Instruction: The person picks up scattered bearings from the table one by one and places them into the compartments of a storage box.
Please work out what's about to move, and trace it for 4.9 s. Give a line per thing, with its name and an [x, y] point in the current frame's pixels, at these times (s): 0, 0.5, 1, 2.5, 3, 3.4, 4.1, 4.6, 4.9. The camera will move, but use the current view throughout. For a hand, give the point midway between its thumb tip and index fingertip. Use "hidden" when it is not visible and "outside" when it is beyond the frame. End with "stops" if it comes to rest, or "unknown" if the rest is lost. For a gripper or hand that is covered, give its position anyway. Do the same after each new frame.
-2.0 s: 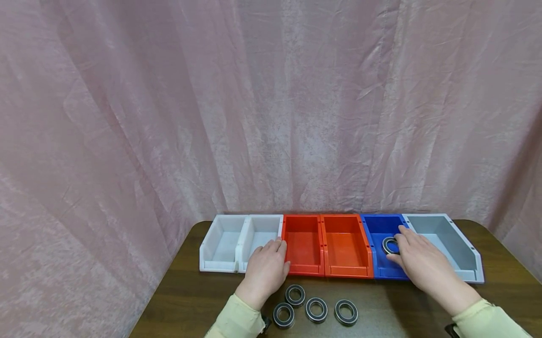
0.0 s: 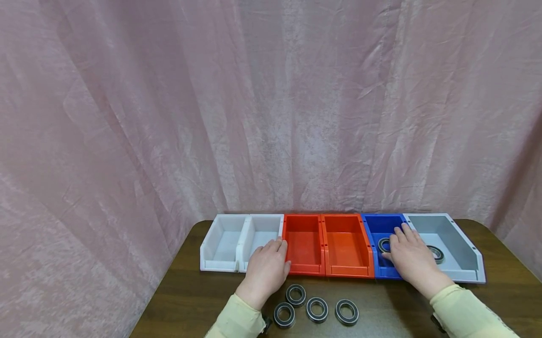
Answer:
right hand: [384, 247] [384, 249] [384, 250] [382, 251] [382, 250] [380, 246] [384, 244] [396, 248] [400, 252]

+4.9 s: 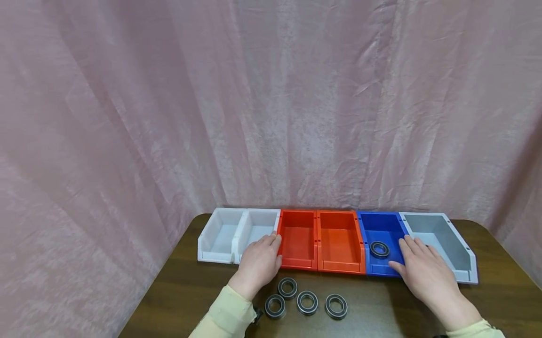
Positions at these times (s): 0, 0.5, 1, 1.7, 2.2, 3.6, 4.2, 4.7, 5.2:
left hand: [278, 246] [278, 247] [279, 246] [300, 256] [322, 281] [340, 307] stops

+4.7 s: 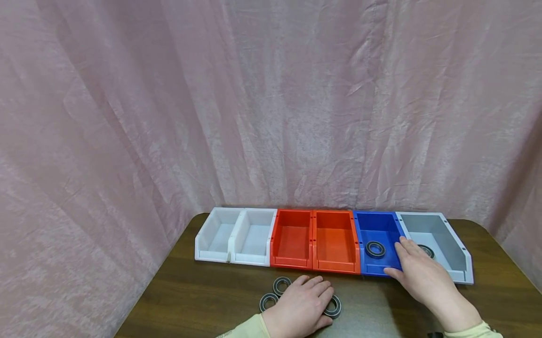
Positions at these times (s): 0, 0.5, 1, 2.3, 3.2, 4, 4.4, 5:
steel ball bearing with black seal: [330, 306] [330, 306] [330, 306] [333, 307] [333, 289] [331, 267] [331, 257] [334, 247]
left hand: [331, 306] [332, 306] [332, 307] [334, 307] [333, 288] [330, 267] [328, 257] [332, 247]

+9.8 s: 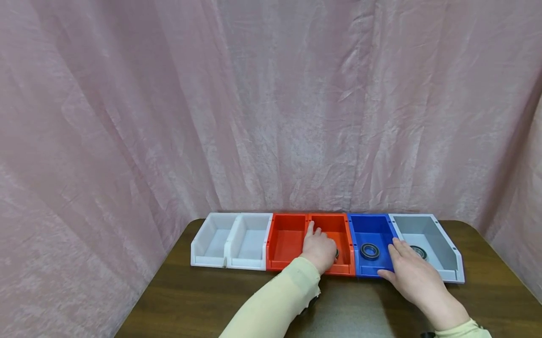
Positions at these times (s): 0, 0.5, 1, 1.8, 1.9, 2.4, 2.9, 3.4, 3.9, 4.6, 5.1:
left hand: [330, 256] [331, 254] [333, 245] [332, 238] [331, 239] [323, 245] [318, 256] [317, 270] [316, 286] [308, 297] [303, 300]

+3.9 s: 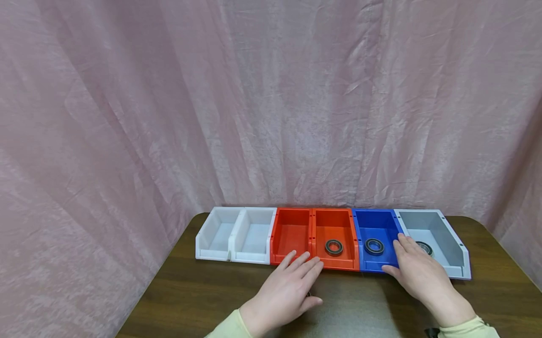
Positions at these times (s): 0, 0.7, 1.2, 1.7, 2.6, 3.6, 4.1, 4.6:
left hand: [320, 281] [312, 292] [307, 295] [303, 294] [301, 298] stops

